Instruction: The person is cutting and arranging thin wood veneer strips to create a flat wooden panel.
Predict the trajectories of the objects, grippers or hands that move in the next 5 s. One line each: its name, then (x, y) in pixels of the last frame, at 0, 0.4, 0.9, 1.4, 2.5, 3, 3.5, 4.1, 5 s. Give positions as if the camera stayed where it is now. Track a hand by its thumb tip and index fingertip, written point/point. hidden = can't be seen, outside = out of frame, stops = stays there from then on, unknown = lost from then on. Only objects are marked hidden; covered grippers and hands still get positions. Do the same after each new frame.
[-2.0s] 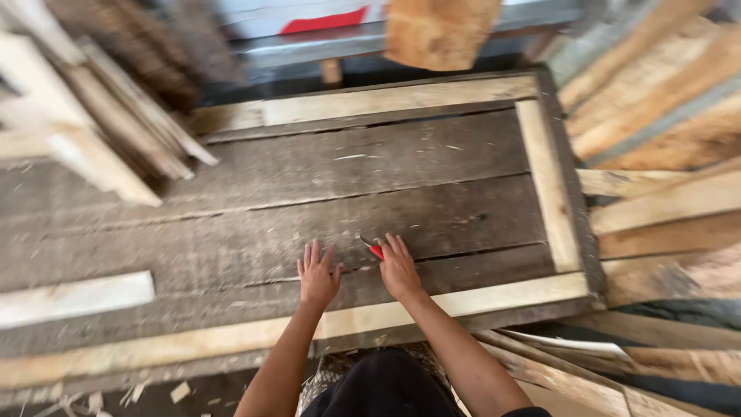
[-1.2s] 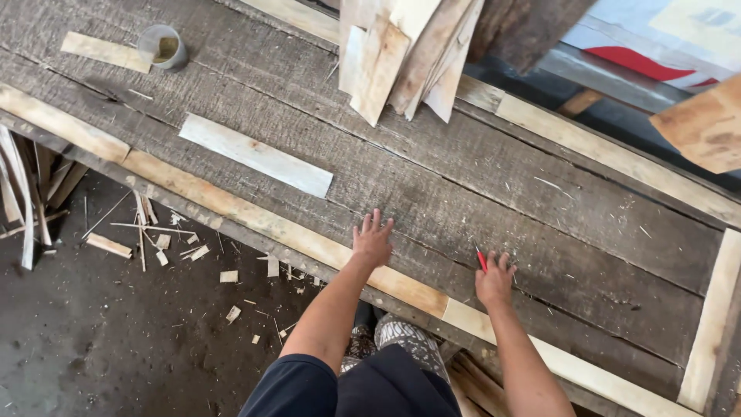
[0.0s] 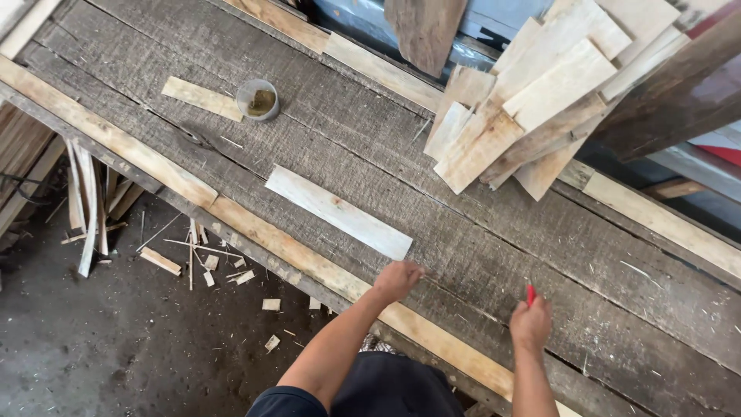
red utility knife: (530, 294) (436, 263) (354, 201) (330, 172) (307, 167) (352, 201) (425, 241) (403, 205) (422, 211)
long whitish veneer strip: (338, 213) (338, 213) (335, 198) (354, 193) (338, 193) (391, 241) (458, 291) (466, 290) (466, 290)
short yellowish veneer strip: (204, 98) (204, 98) (204, 98) (204, 98) (229, 119) (291, 178) (366, 222) (377, 218) (377, 218)
bundle of veneer strips: (521, 110) (521, 110) (521, 110) (521, 110) (521, 110) (521, 110) (521, 110) (521, 110) (554, 91)
left hand: (423, 271)/(421, 272) (366, 251)/(358, 263) (309, 198)/(305, 203) (263, 136)/(262, 126) (273, 132)/(281, 133) (335, 189)/(346, 193) (403, 230)/(406, 232) (400, 180)/(396, 178) (481, 118)/(470, 109)
right hand: (524, 300)/(534, 295) (428, 263)/(439, 261) (350, 211)/(359, 194) (326, 186)/(341, 173) (307, 172)/(324, 163) (352, 211)/(359, 207) (417, 245)/(430, 245) (413, 199)/(421, 194) (510, 136)/(562, 160)

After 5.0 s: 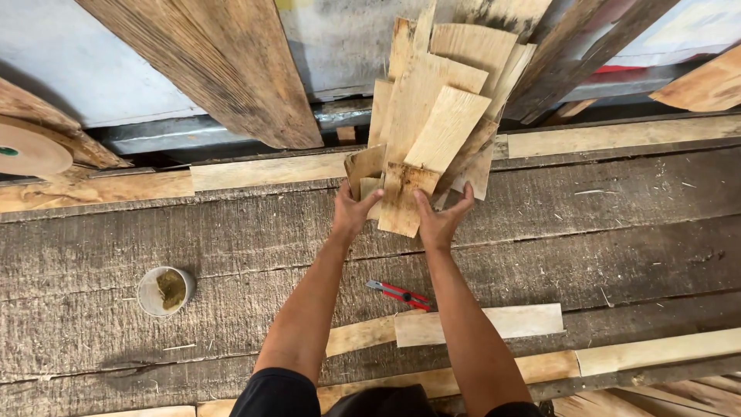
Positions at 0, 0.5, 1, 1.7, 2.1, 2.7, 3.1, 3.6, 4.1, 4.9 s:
bundle of veneer strips: (426, 139) (423, 142) (389, 168) (295, 266) (291, 273) (292, 299) stops
wide rectangular veneer sheet: (475, 58) (475, 58) (475, 58) (475, 58) (475, 58) (475, 58) (412, 121) (390, 153) (289, 213) (290, 226)
left hand: (384, 193)/(365, 181) (397, 194)/(370, 171) (376, 227)/(354, 207) (311, 288)/(299, 291) (306, 284)/(256, 273) (361, 224)/(362, 210) (367, 218)/(369, 212) (350, 208)/(326, 198) (294, 236)/(293, 239) (314, 248)/(299, 235)
right hand: (417, 191)/(469, 185) (418, 190)/(450, 181) (401, 215)/(410, 202) (321, 271)/(334, 257) (369, 245)/(378, 231) (428, 187)/(447, 179) (435, 185)/(446, 180) (430, 207)/(427, 211) (390, 213)/(388, 211) (360, 219)/(362, 210)

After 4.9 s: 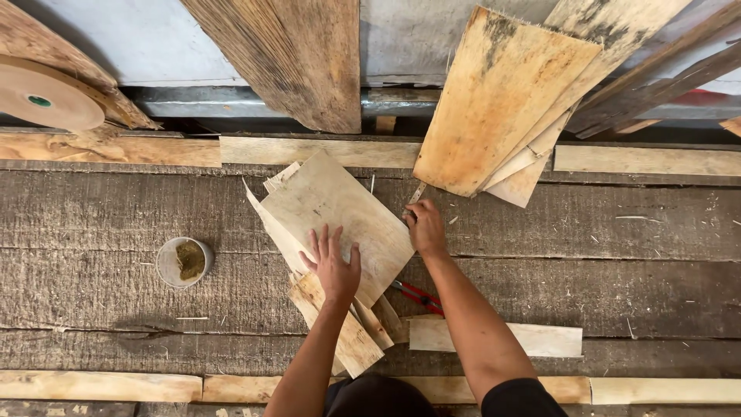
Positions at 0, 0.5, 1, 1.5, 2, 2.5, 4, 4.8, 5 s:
red utility knife: (418, 297) (418, 297) (418, 297) (418, 297) (418, 288) (422, 263) (407, 278) (380, 299) (369, 297)
bundle of veneer strips: (326, 301) (326, 301) (326, 301) (326, 301) (326, 301) (326, 301) (356, 297) (334, 306) (326, 311)
wide rectangular veneer sheet: (338, 222) (342, 223) (342, 223) (342, 223) (342, 223) (342, 223) (322, 241) (309, 248) (296, 250)
small narrow tan sliver: (417, 195) (417, 195) (426, 193) (407, 234) (365, 259) (315, 277) hidden hidden hidden
left hand: (354, 244)/(340, 227) (395, 235)/(392, 224) (404, 232)/(401, 223) (400, 224)/(411, 225) (366, 261)/(375, 260) (321, 276)/(331, 272) (319, 276)/(327, 274) (306, 282)/(312, 282) (292, 285)/(297, 279)
right hand: (404, 216)/(406, 207) (407, 215)/(408, 205) (409, 221)/(421, 194) (403, 244)/(403, 233) (423, 297)/(428, 284) (410, 262)/(411, 263) (401, 268)/(412, 266) (372, 284)/(375, 282) (361, 285)/(363, 283)

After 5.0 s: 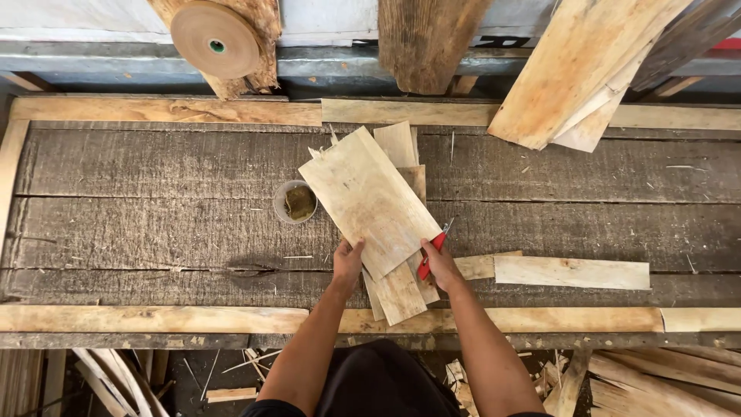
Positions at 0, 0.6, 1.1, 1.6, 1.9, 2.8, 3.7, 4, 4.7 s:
red utility knife: (434, 248) (433, 239) (379, 221) (283, 231) (278, 244) (268, 159) (304, 179) (286, 193) (277, 174)
bundle of veneer strips: (396, 261) (389, 257) (386, 219) stops
wide rectangular veneer sheet: (370, 203) (358, 192) (291, 185) (236, 190) (225, 194) (224, 194) (228, 178) (212, 174) (210, 180)
left hand: (362, 239)/(364, 236) (356, 237)/(359, 239) (282, 224)/(287, 224) (186, 216)/(177, 214) (196, 231)/(178, 223) (212, 231)/(181, 217) (220, 214)/(201, 196) (241, 216)/(232, 192) (267, 200)/(268, 172)
right hand: (424, 239)/(421, 241) (420, 232)/(423, 233) (370, 213)/(370, 207) (276, 235)/(281, 231) (270, 248)/(274, 243) (272, 164)/(276, 152) (301, 173)/(305, 175) (287, 192)/(295, 187) (279, 188)/(297, 170)

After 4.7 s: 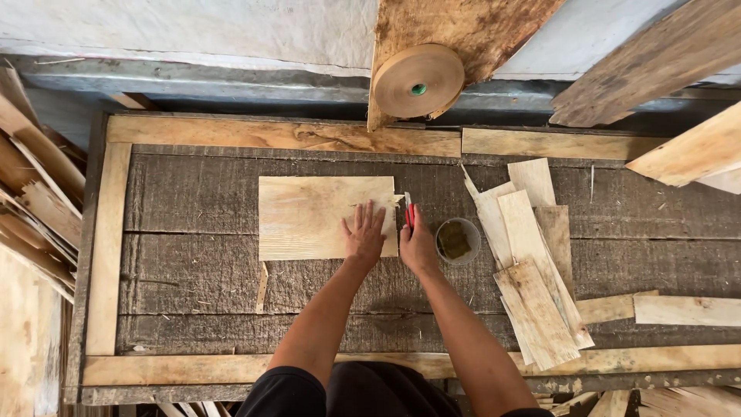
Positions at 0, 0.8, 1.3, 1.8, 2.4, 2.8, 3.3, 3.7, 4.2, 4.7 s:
red utility knife: (410, 214) (398, 212) (397, 212) (397, 217) (402, 218) (398, 232) (413, 224) (399, 210) (412, 214) (401, 208)
right hand: (405, 226)/(420, 206) (392, 223)/(407, 199) (391, 222)/(405, 198) (387, 231)/(404, 209) (396, 233)/(412, 208) (394, 246)/(408, 221) (405, 238)/(422, 216) (399, 221)/(412, 198) (405, 224)/(422, 203) (393, 216)/(410, 199)

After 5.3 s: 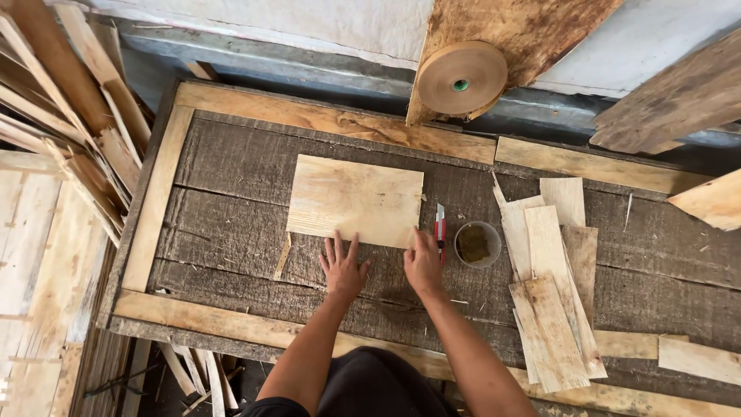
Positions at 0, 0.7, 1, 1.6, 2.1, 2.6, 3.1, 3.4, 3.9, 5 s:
wide rectangular veneer sheet: (355, 202) (351, 202) (354, 201) (273, 177) (257, 168) (248, 163) (242, 160) stops
left hand: (368, 262)/(356, 232) (365, 263)/(353, 231) (355, 266)/(347, 233) (259, 230)/(247, 195) (247, 216)/(235, 183) (247, 213)/(237, 181) (244, 211)/(232, 178) (246, 211)/(234, 178) (246, 211)/(234, 177) (253, 219)/(248, 195)
right hand: (410, 244)/(418, 224) (408, 242)/(423, 223) (416, 232)/(417, 229) (350, 210)/(351, 208) (334, 198)/(338, 197) (322, 197)/(329, 194) (317, 196)/(324, 190) (316, 196)/(322, 189) (318, 196)/(323, 188) (332, 215)/(334, 206)

